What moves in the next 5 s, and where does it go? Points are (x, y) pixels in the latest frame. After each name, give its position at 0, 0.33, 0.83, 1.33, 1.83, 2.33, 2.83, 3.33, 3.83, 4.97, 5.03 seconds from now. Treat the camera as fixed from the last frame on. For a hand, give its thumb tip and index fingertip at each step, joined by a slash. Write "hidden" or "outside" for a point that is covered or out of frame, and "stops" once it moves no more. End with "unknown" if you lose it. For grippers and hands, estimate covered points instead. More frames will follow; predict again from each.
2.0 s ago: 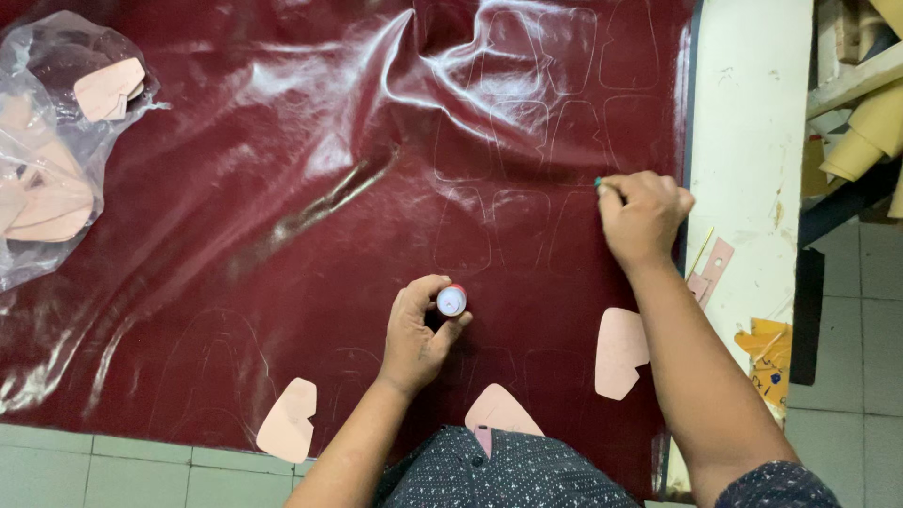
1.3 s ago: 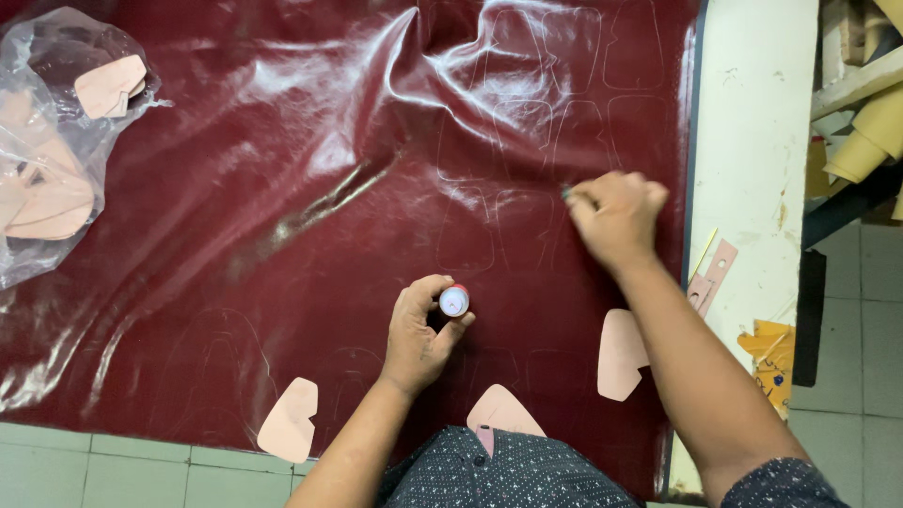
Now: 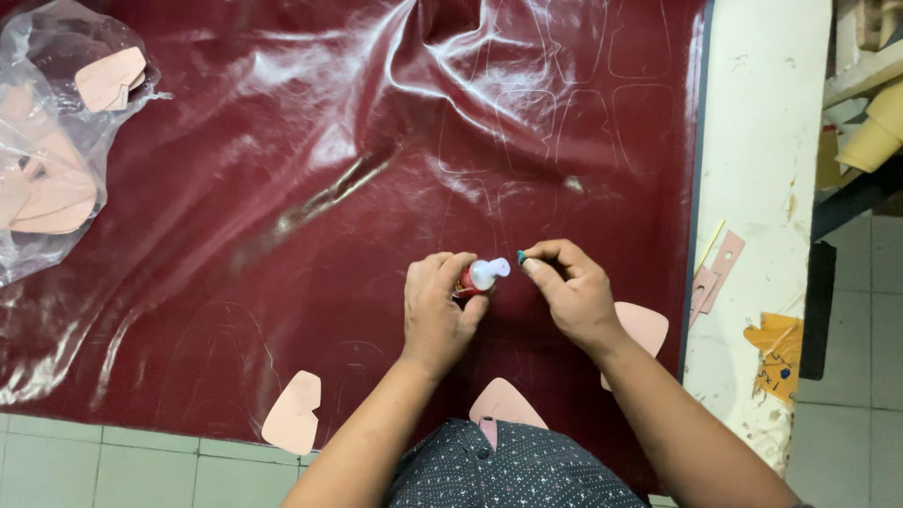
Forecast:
small plastic bottle with red label: (478, 277) (480, 269) (478, 274) (448, 273) stops
small teal cloth: (522, 258) (521, 266) (520, 278) (566, 207) (554, 243) (557, 252) (544, 265) (578, 264) (613, 255) (597, 258) (583, 262)
left hand: (483, 296)/(472, 260) (474, 286)/(483, 250) (469, 290)/(478, 259) (470, 280)/(442, 251) stops
right hand: (532, 268)/(526, 261) (528, 275)/(520, 267) (526, 282)/(521, 275) (570, 213)/(571, 217) (565, 248)/(565, 242) (564, 258)/(564, 254) (553, 267)/(553, 265) (584, 268)/(585, 269) (617, 262)/(619, 267) (593, 270)/(595, 275) (592, 264)/(592, 271)

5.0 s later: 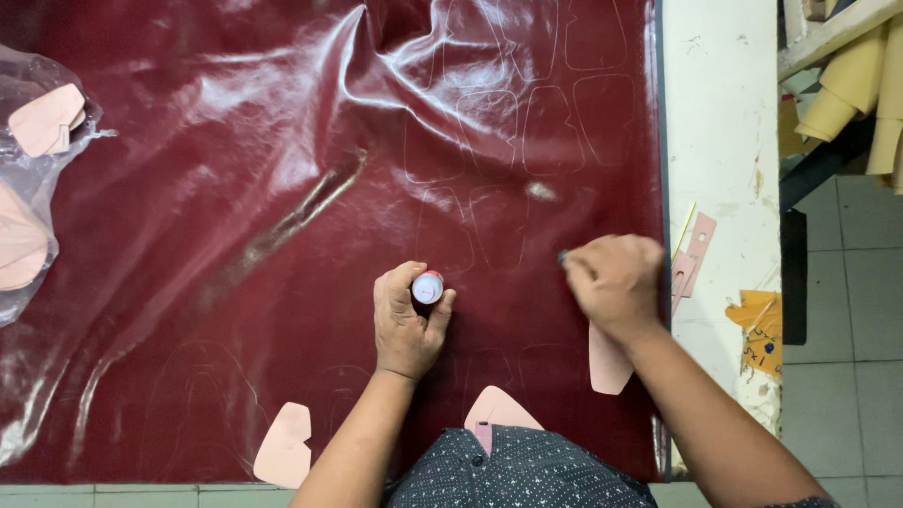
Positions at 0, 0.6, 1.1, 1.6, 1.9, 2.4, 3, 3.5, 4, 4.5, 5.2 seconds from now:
small plastic bottle with red label: (427, 288) (440, 288) (464, 286) (446, 283) (421, 286) (424, 287) stops
small teal cloth: (563, 258) (591, 227) (509, 284) (534, 243) (579, 193) (513, 210) (537, 193) (537, 216) (527, 256) (498, 213) (486, 196)
left hand: (452, 293)/(421, 266) (458, 295)/(434, 264) (458, 305)/(469, 269) (451, 295)/(440, 263) (445, 290)/(415, 263) stops
right hand: (572, 259)/(573, 266) (601, 224)/(598, 223) (517, 299)/(510, 282) (543, 253)/(544, 245) (585, 197)/(584, 198) (524, 210)/(525, 211) (542, 197)/(539, 200) (538, 224)/(536, 225) (536, 258)/(528, 256) (510, 212)/(510, 211) (496, 191)/(497, 201)

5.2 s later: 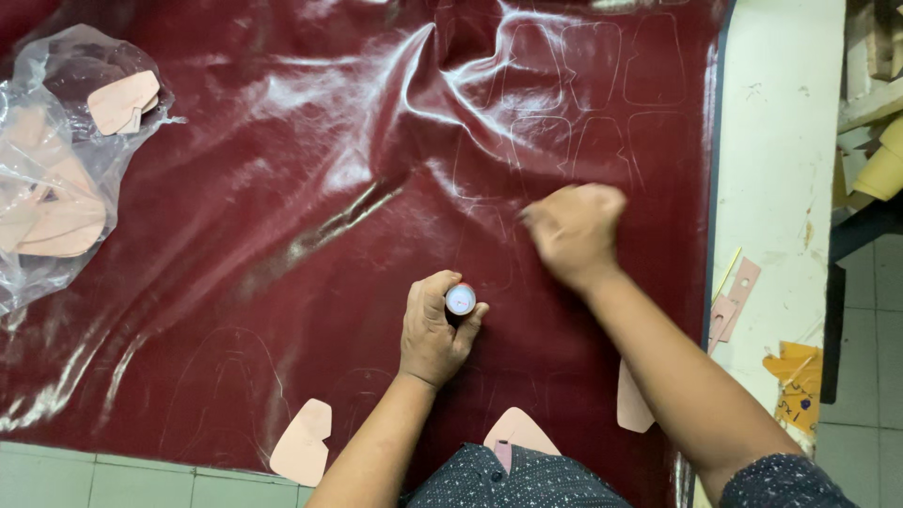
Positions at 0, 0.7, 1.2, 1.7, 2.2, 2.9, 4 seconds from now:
small plastic bottle with red label: (460, 299) (461, 299) (485, 295) (475, 293) (425, 292) (425, 299) (426, 302)
small teal cloth: (523, 214) (569, 182) (522, 283) (512, 302) (531, 253) (515, 221) (557, 198)
left hand: (485, 307)/(455, 276) (484, 308)/(456, 275) (481, 310)/(481, 274) (468, 290)/(482, 272) (450, 297)/(421, 272) stops
right hand: (535, 211)/(534, 221) (585, 177)/(579, 178) (534, 293)/(528, 275) (517, 302)/(507, 287) (531, 268)/(531, 266) (528, 223)/(522, 221) (557, 212)/(561, 210)

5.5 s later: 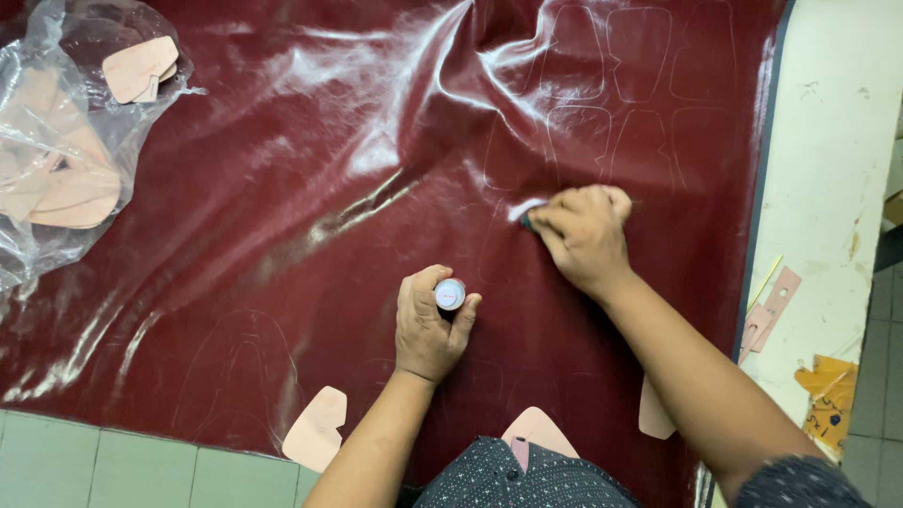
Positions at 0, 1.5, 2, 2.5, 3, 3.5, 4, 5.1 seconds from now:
small plastic bottle with red label: (450, 295) (449, 296) (447, 296) (447, 296) (446, 295) (448, 293) (444, 288) (393, 244)
small teal cloth: (526, 220) (481, 265) (481, 271) (494, 274) (533, 263) (547, 221) (472, 194) (409, 191)
pink notched pattern template: (655, 409) (655, 409) (655, 409) (655, 409) (655, 409) (655, 409) (655, 409) (673, 397)
left hand: (478, 297)/(444, 270) (477, 297)/(444, 268) (478, 297)/(445, 267) (478, 296)/(445, 268) (477, 294)/(444, 266) (476, 291)/(442, 264) (475, 281)/(443, 254) (407, 260)/(359, 229)
right hand: (534, 224)/(535, 221) (497, 262)/(484, 262) (494, 285)/(485, 276) (506, 290)/(498, 280) (538, 275)/(533, 265) (551, 240)/(543, 233) (505, 224)/(513, 180) (628, 388)/(657, 362)

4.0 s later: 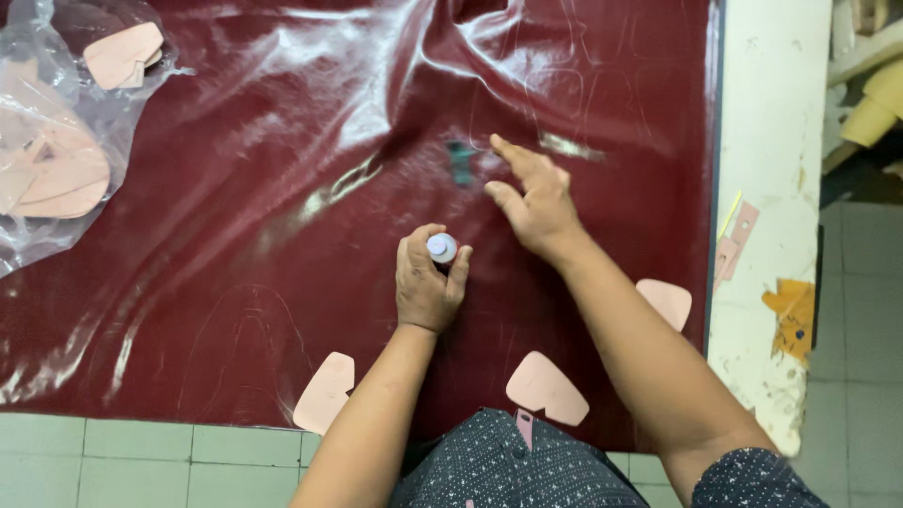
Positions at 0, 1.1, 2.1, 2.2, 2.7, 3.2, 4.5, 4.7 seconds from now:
small plastic bottle with red label: (442, 250) (391, 210) (391, 210) (391, 210) (391, 210) (391, 210) (391, 210) hidden
small teal cloth: (460, 162) (400, 163) (400, 163) (400, 163) (400, 163) (400, 163) hidden hidden
pink notched pattern template: (663, 306) (661, 330) (659, 343) stops
pink notched pattern template: (546, 388) (546, 388) (414, 310) (391, 295) (370, 291) stops
thin yellow marking pen: (729, 216) (729, 216) hidden hidden hidden (680, 226) hidden hidden
glossy maroon leather sheet: (395, 172) (395, 172) (395, 172) (395, 172) (395, 172) (395, 172) (385, 258) (396, 280)
left hand: (468, 249)/(436, 225) (400, 234)/(353, 204) (420, 318)/(395, 275) (397, 304)/(369, 265) (358, 331)/(327, 299) (404, 357)/(384, 321) (450, 465)/(446, 449) (454, 471)/(453, 461)
right hand: (492, 189)/(497, 147) (617, 341)/(641, 313) (723, 196)/(765, 181) (728, 202)/(766, 180) (738, 171)/(768, 156) (698, 217)/(700, 205) (568, 440)/(568, 428) (567, 479)/(565, 482)

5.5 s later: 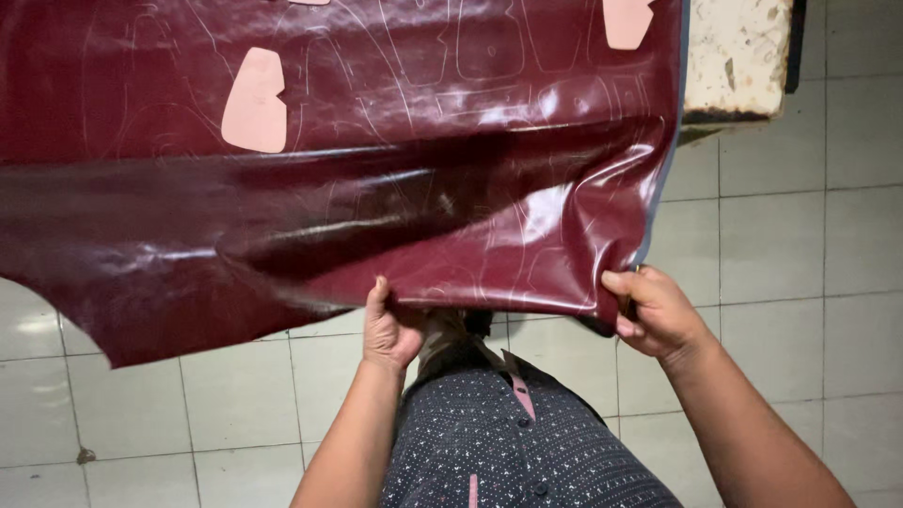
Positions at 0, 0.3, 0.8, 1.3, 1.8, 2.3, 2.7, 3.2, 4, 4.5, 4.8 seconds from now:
pink notched pattern template: (628, 17) (628, 17) (628, 17) (628, 17) (628, 17) (628, 17) (628, 17) (628, 17) outside outside outside
thin yellow marking pen: hidden (614, 318) (630, 268) (632, 267) hidden hidden hidden hidden hidden hidden hidden
glossy maroon leather sheet: (346, 134) (349, 120) (353, 126) (350, 128) (345, 123) (329, 104) outside stops
left hand: (378, 279)/(410, 266) (494, 295)/(493, 277) (464, 335)/(479, 311) (474, 346)/(472, 319) (479, 357)/(480, 343) (479, 339)/(481, 343) (447, 306)/(445, 299) (376, 212)/(373, 196) (458, 111)/(447, 72) (445, 118)/(435, 86) (461, 96)/(451, 63)
right hand: (612, 274)/(600, 284) (610, 267)/(588, 279) (613, 231)/(611, 248) (608, 263)/(631, 248) (547, 311)/(550, 293) (563, 170)/(570, 125) (558, 125)/(566, 94) (433, 140)/(436, 102) (599, 1)/outside outside outside

